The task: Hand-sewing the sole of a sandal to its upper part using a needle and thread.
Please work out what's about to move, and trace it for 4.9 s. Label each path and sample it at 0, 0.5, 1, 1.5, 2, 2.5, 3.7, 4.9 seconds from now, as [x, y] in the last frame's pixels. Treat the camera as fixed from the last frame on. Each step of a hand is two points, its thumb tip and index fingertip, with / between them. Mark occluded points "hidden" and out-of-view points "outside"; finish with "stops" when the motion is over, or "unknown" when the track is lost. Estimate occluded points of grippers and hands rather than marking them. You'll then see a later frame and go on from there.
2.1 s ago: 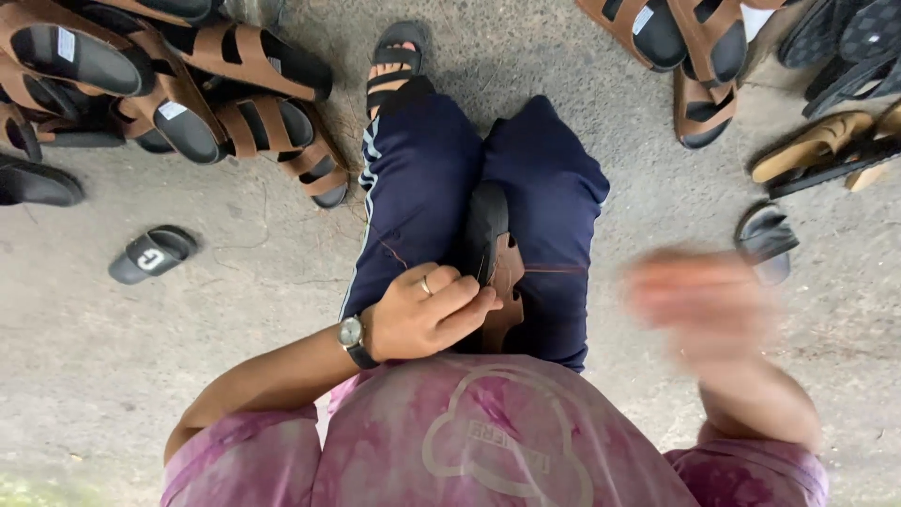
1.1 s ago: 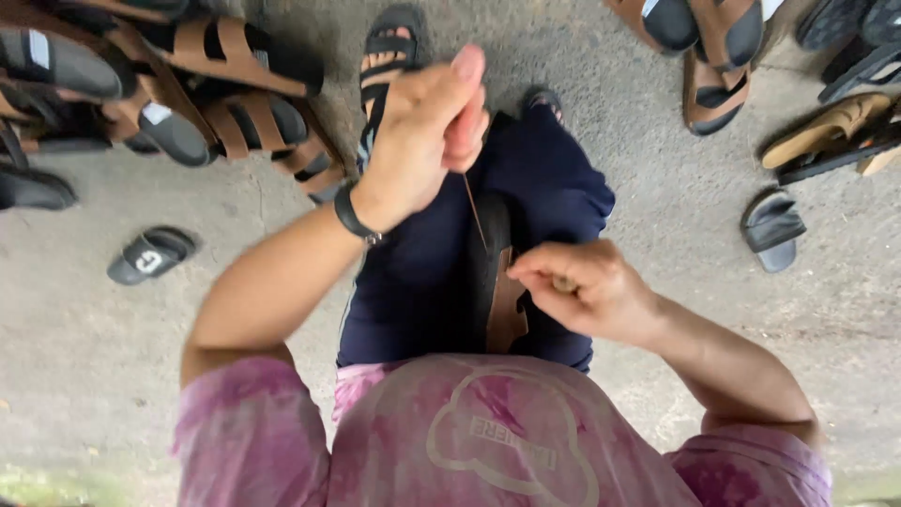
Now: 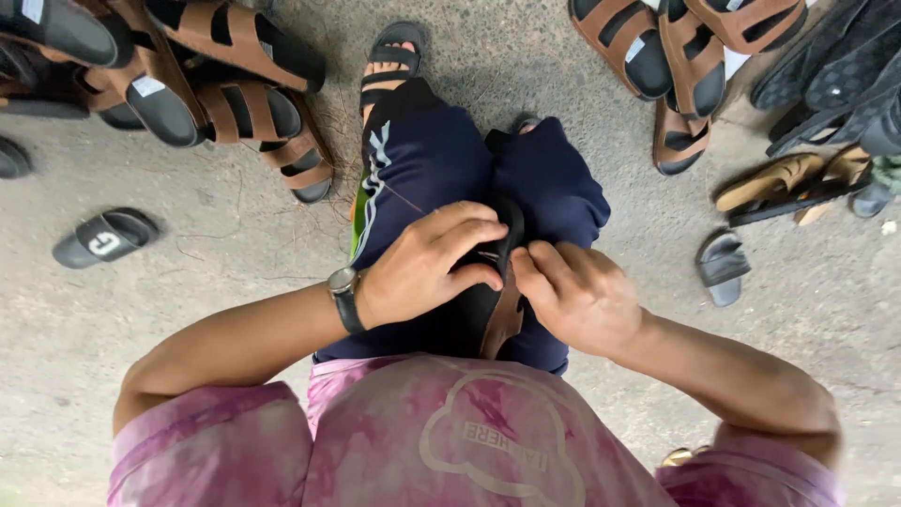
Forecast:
brown-strap sandal with black sole: [500, 279] [490, 286] [501, 280] [506, 284] [505, 284] [502, 273] [492, 278] [481, 282]
sewing awl needle: [493, 256] [502, 265] [537, 293] [547, 290] [559, 280] [572, 269] [541, 248] [501, 254]
brown sewing thread: [404, 200] [475, 267] [529, 302] [499, 279] [558, 255] [496, 212] [480, 249] [460, 262]
left hand: [507, 283]/[500, 233] [477, 276]/[476, 261] [511, 293]/[517, 286] [511, 313]/[480, 307] [502, 308]/[471, 260] [530, 110]/[513, 167] [501, 283]/[505, 232] [459, 253]/[464, 239]
right hand: [537, 271]/[513, 251] [521, 282]/[520, 257] [569, 300]/[544, 291] [591, 310]/[581, 294] [644, 305]/[646, 257] [538, 277]/[522, 269] [578, 255]/[518, 239] [526, 258]/[524, 246]

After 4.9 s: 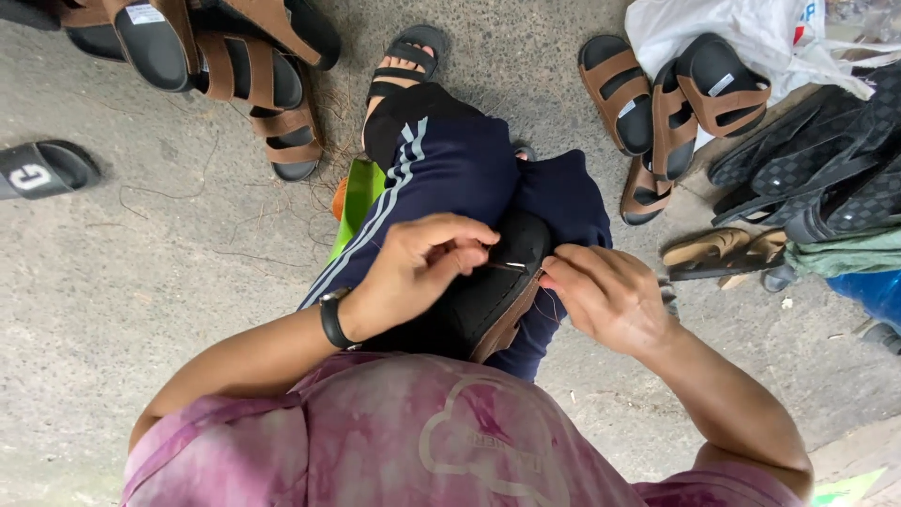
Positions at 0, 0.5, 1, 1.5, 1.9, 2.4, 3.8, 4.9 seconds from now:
brown-strap sandal with black sole: [503, 289] [511, 294] [524, 290] [522, 297] [534, 300] [538, 309] [507, 350] [512, 297]
sewing awl needle: [522, 266] [569, 264] [559, 288] [554, 284] [560, 298] [583, 333] [543, 347] [565, 278]
brown sewing thread: [494, 266] [512, 276] [556, 297] [536, 268] [571, 268] [652, 268] [533, 308] [531, 203]
left hand: [489, 258]/[499, 245] [498, 282]/[505, 257] [531, 308]/[538, 302] [520, 303]/[492, 263] [550, 265]/[552, 291] [580, 257]/[569, 297] [528, 321]/[560, 279] [576, 91]/[588, 104]
right hand: [546, 274]/[546, 262] [576, 278]/[554, 262] [584, 306]/[575, 289] [556, 311]/[579, 253] [565, 299]/[563, 298] [589, 306]/[567, 307] [563, 314]/[547, 300] [530, 260]/[525, 252]

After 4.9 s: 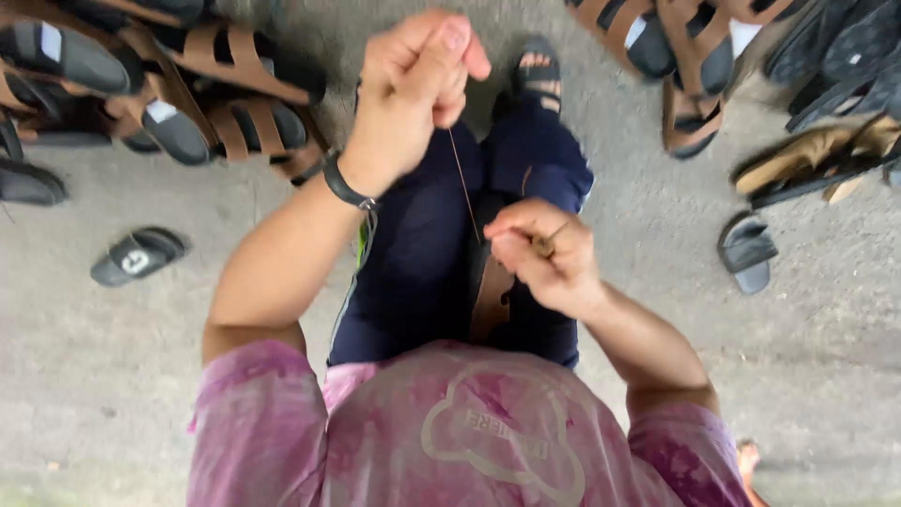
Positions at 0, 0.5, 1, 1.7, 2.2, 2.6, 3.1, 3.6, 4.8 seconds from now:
brown-strap sandal with black sole: [490, 279] [495, 305] [497, 301] [496, 279] [491, 277] [491, 280] [501, 274] [496, 281] [496, 281]
sewing awl needle: [541, 246] [583, 268] [543, 259] [507, 250] [527, 260] [529, 274] [532, 294] [528, 361] [659, 238]
brown sewing thread: [463, 183] [440, 244] [543, 230] [543, 230] [485, 262] [530, 243] [523, 253] [455, 234] [553, 264]
left hand: [462, 56]/[486, 63] [363, 197]/[378, 159] [490, 292]/[499, 250] [503, 285]/[502, 236] [477, 266]/[483, 265] [499, 277]/[491, 263] [504, 288]/[491, 263] [407, 202]/[394, 218] [463, 229]/[435, 176]
right hand: [499, 237]/[491, 230] [580, 283]/[598, 244] [555, 293]/[517, 266] [535, 264]/[526, 250] [529, 271]/[537, 252] [588, 279]/[540, 253] [545, 282]/[527, 265] [542, 343]/[521, 335] [640, 227]/[641, 219]

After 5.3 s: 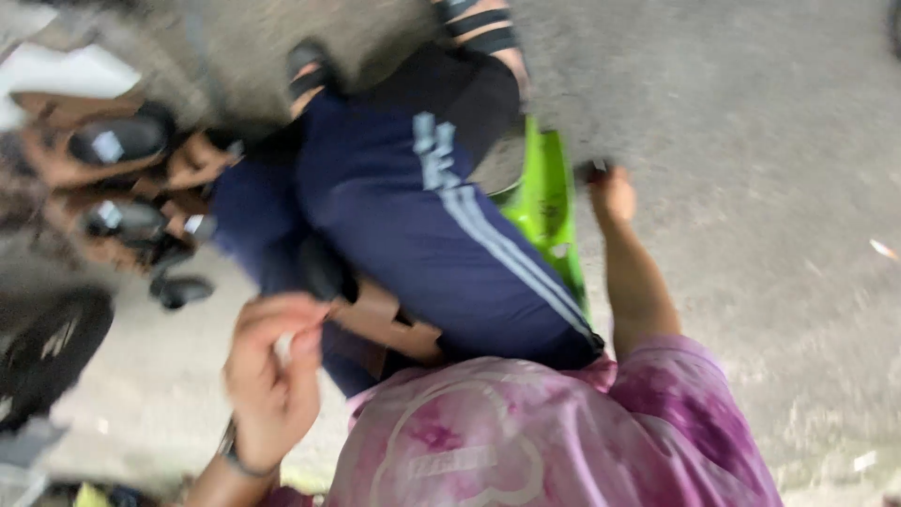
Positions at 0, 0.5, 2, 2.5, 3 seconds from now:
brown-strap sandal with black sole: [373, 310] [373, 310] [405, 334] [402, 315] [327, 305]
sewing awl needle: hidden hidden [349, 409] [561, 255] [649, 192]
brown sewing thread: [358, 296] [291, 301] [281, 342] [324, 403] hidden
red thread snips: [595, 170] [455, 297] [325, 431] [555, 154] hidden
left hand: [300, 334]/[309, 326] [286, 384]/[293, 385] [387, 327]/[355, 330] [467, 390]/[365, 347] [321, 390]/[281, 345]
right hand: [594, 176]/[607, 175] [464, 301]/[437, 283] [334, 390]/[329, 383] [545, 156]/[563, 130] [627, 170]/[647, 151]

